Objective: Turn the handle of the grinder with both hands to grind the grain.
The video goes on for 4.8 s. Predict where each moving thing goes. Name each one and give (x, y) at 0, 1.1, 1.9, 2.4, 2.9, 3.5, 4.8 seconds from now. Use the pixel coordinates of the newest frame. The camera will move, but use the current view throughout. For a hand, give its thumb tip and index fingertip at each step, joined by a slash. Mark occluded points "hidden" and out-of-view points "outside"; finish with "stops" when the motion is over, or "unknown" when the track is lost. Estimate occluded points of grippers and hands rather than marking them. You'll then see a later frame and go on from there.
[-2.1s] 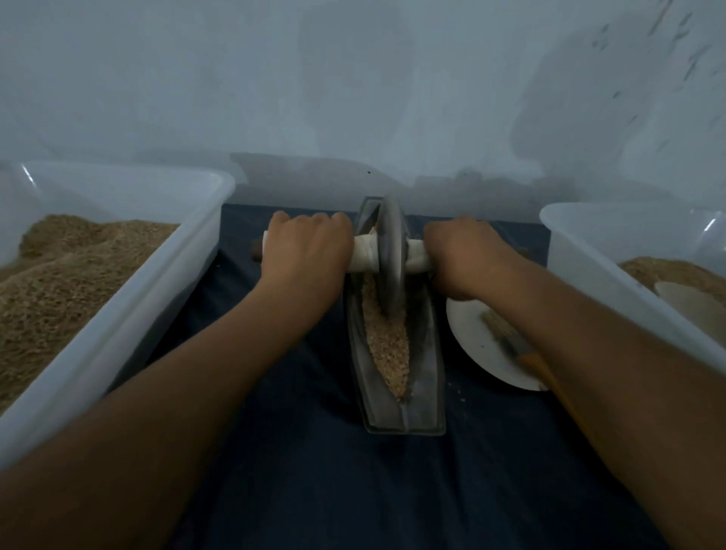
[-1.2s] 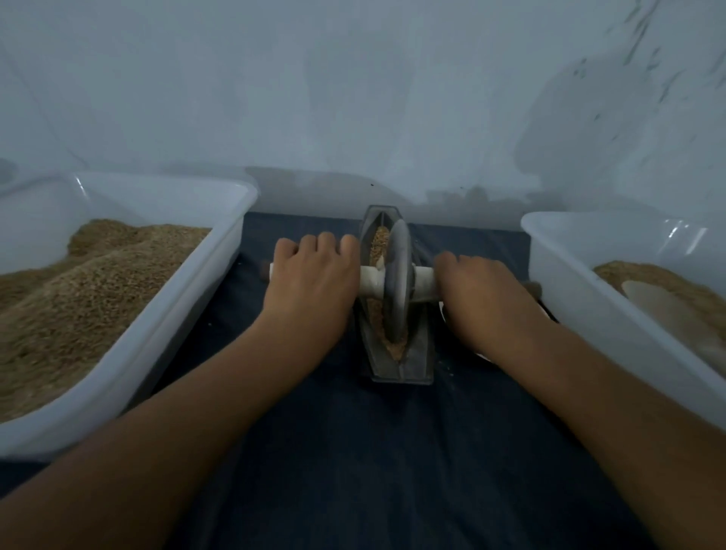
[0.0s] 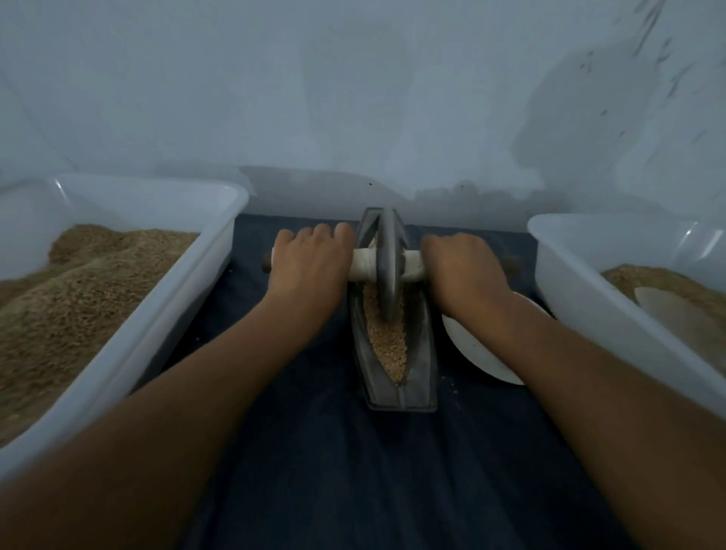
metal grinding wheel with white-wrapped axle handle: (389, 264) (392, 250) (400, 292) (390, 254) (388, 257) (389, 289) (400, 290)
left hand: (328, 264)/(337, 242) (337, 245)/(342, 232) (327, 294)/(340, 270) (331, 252)/(338, 238) (327, 263)/(334, 240) (318, 307)/(330, 274) (328, 292)/(341, 264)
right hand: (434, 264)/(433, 262) (427, 277)/(418, 242) (447, 302)/(438, 240) (424, 271)/(415, 228) (426, 265)/(415, 230) (435, 295)/(423, 258) (447, 309)/(435, 259)

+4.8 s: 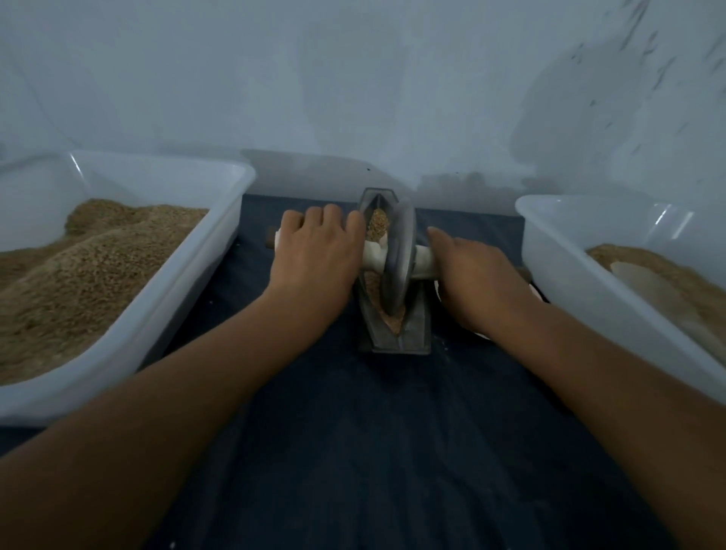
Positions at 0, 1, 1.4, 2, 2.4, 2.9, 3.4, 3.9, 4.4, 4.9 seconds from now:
metal grinding wheel with white-wrapped axle handle: (398, 259) (386, 220) (393, 248) (392, 240) (390, 218) (392, 241) (398, 264) (392, 227) (386, 229) (394, 265)
left hand: (333, 259)/(345, 233) (333, 221)/(340, 205) (334, 255)/(342, 228) (334, 242)/(343, 224) (338, 218)/(344, 205) (337, 245)/(344, 218) (332, 276)/(344, 239) (338, 222)/(341, 208) (335, 235)/(340, 214) (332, 271)/(339, 235)
right hand: (440, 277)/(430, 232) (420, 234)/(411, 210) (433, 263)/(427, 237) (426, 258)/(426, 232) (420, 235)/(412, 218) (431, 258)/(427, 234) (438, 278)/(439, 257) (421, 244)/(413, 212) (419, 241)/(412, 213) (440, 274)/(432, 257)

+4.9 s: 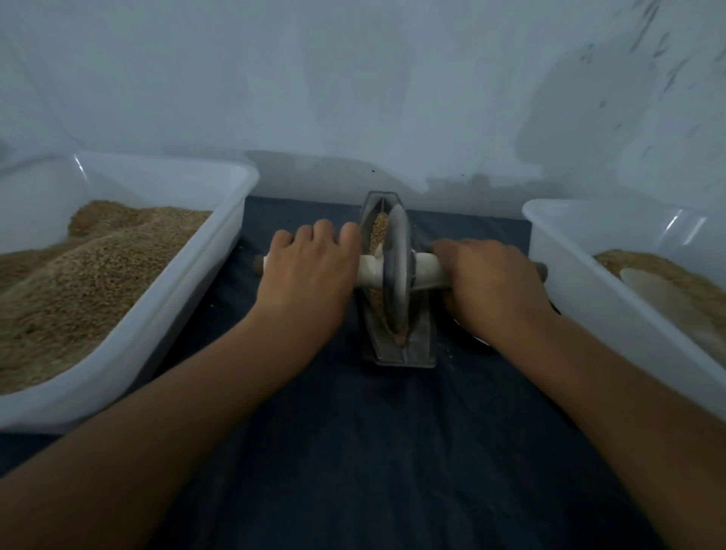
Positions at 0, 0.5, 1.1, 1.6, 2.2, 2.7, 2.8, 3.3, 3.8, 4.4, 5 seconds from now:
metal grinding wheel with white-wrapped axle handle: (398, 270) (397, 240) (392, 238) (405, 271) (394, 224) (397, 251) (400, 260) (392, 251) (387, 225) (398, 265) (392, 235)
left hand: (335, 276)/(343, 240) (340, 235)/(345, 221) (336, 238)/(345, 216) (340, 272)/(353, 242) (340, 218)/(346, 207) (342, 259)/(350, 226) (338, 265)/(350, 232) (333, 250)/(344, 235) (338, 221)/(344, 209) (339, 271)/(350, 237) (339, 227)/(345, 216)
right hand: (445, 280)/(437, 263) (426, 258)/(421, 223) (429, 255)/(424, 224) (445, 292)/(435, 255) (421, 243)/(411, 218) (437, 266)/(434, 243) (441, 275)/(437, 250) (435, 261)/(433, 242) (423, 238)/(411, 216) (432, 273)/(422, 243) (427, 255)/(410, 190)

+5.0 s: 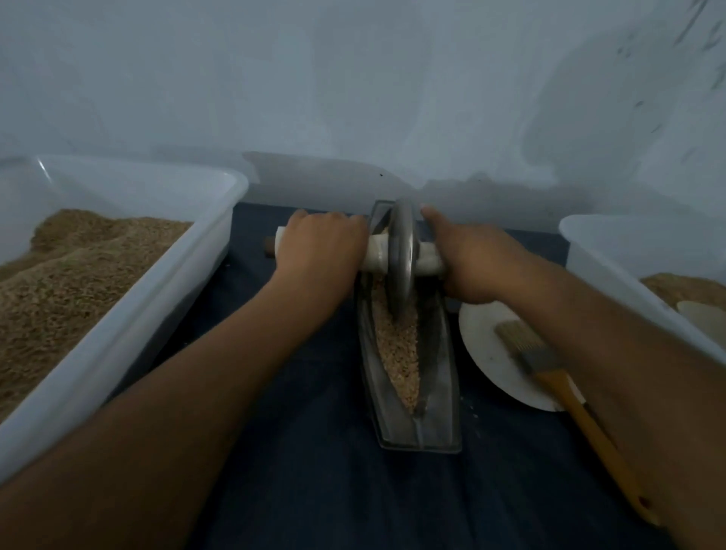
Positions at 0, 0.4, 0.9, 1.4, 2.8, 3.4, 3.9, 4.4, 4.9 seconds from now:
metal grinding wheel with white-wrapped axle handle: (403, 256) (400, 246) (408, 287) (403, 271) (403, 278) (400, 252) (407, 287) (393, 275) (402, 252)
left hand: (340, 246)/(348, 233) (342, 240)/(349, 226) (340, 278)/(349, 251) (339, 263)/(347, 248) (337, 275)/(341, 255) (344, 250)/(349, 229) (349, 282)/(356, 261) (344, 268)/(340, 255) (345, 249)/(345, 240)
right hand: (443, 280)/(424, 202) (435, 257)/(424, 219) (449, 314)/(437, 229) (445, 284)/(435, 248) (448, 291)/(441, 256) (435, 265)/(424, 228) (447, 300)/(444, 226) (442, 279)/(435, 229) (431, 254)/(421, 222)

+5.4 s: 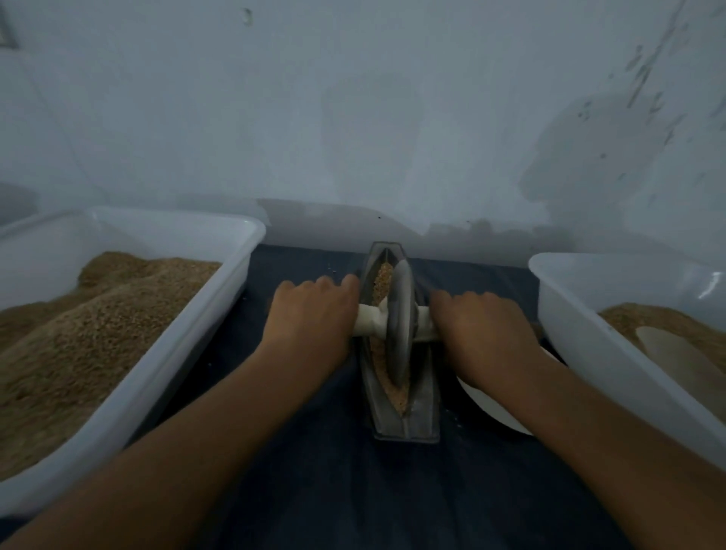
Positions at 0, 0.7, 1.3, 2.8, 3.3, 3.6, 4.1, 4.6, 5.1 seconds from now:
metal grinding wheel with white-wrapped axle handle: (400, 322) (396, 288) (401, 300) (400, 293) (393, 286) (398, 293) (401, 324) (402, 311) (397, 288)
left hand: (341, 324)/(343, 293) (339, 286)/(343, 271) (342, 300)/(345, 283) (351, 290)/(348, 279) (346, 288)/(344, 277) (350, 299)/(346, 280) (334, 345)/(328, 323) (345, 319)/(341, 298) (346, 293)/(350, 268)
right hand: (463, 347)/(457, 330) (417, 302)/(397, 261) (430, 311)/(429, 289) (417, 304)/(424, 280) (425, 292)/(430, 290) (427, 316)/(438, 300) (455, 366)/(466, 346) (446, 340)/(447, 329) (435, 306)/(440, 290)

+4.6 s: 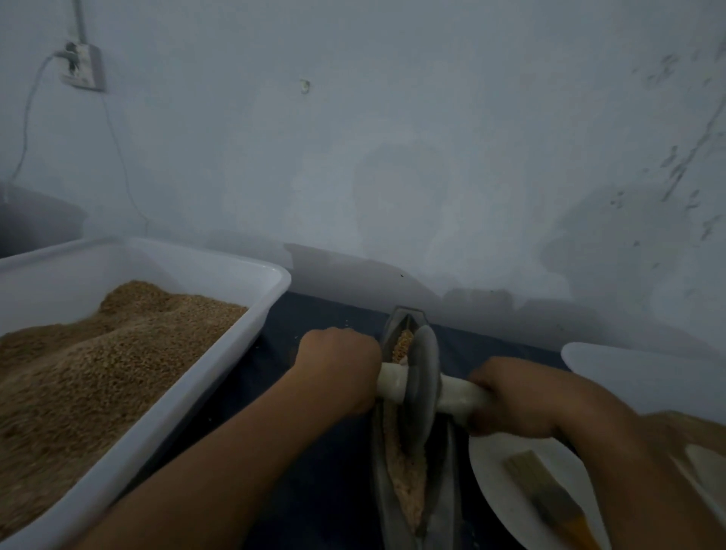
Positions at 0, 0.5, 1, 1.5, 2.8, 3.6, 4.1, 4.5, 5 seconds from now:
metal grinding wheel with white-wrapped axle handle: (421, 389) (417, 361) (423, 414) (416, 368) (414, 385) (415, 392) (421, 403) (413, 362) (419, 395)
left hand: (358, 388)/(357, 363) (363, 359)/(370, 333) (334, 421)/(340, 399) (360, 364)/(366, 341) (352, 393)/(352, 372) (348, 403)/(346, 382) (347, 405)/(350, 387) (366, 358)/(368, 339) (352, 413)/(345, 383)
right hand: (467, 431)/(469, 418) (457, 387)/(463, 371) (478, 472)/(476, 438) (456, 392)/(454, 372) (453, 409)/(457, 394) (457, 428)/(475, 393) (459, 437)/(480, 402) (445, 366)/(444, 360) (452, 427)/(470, 400)

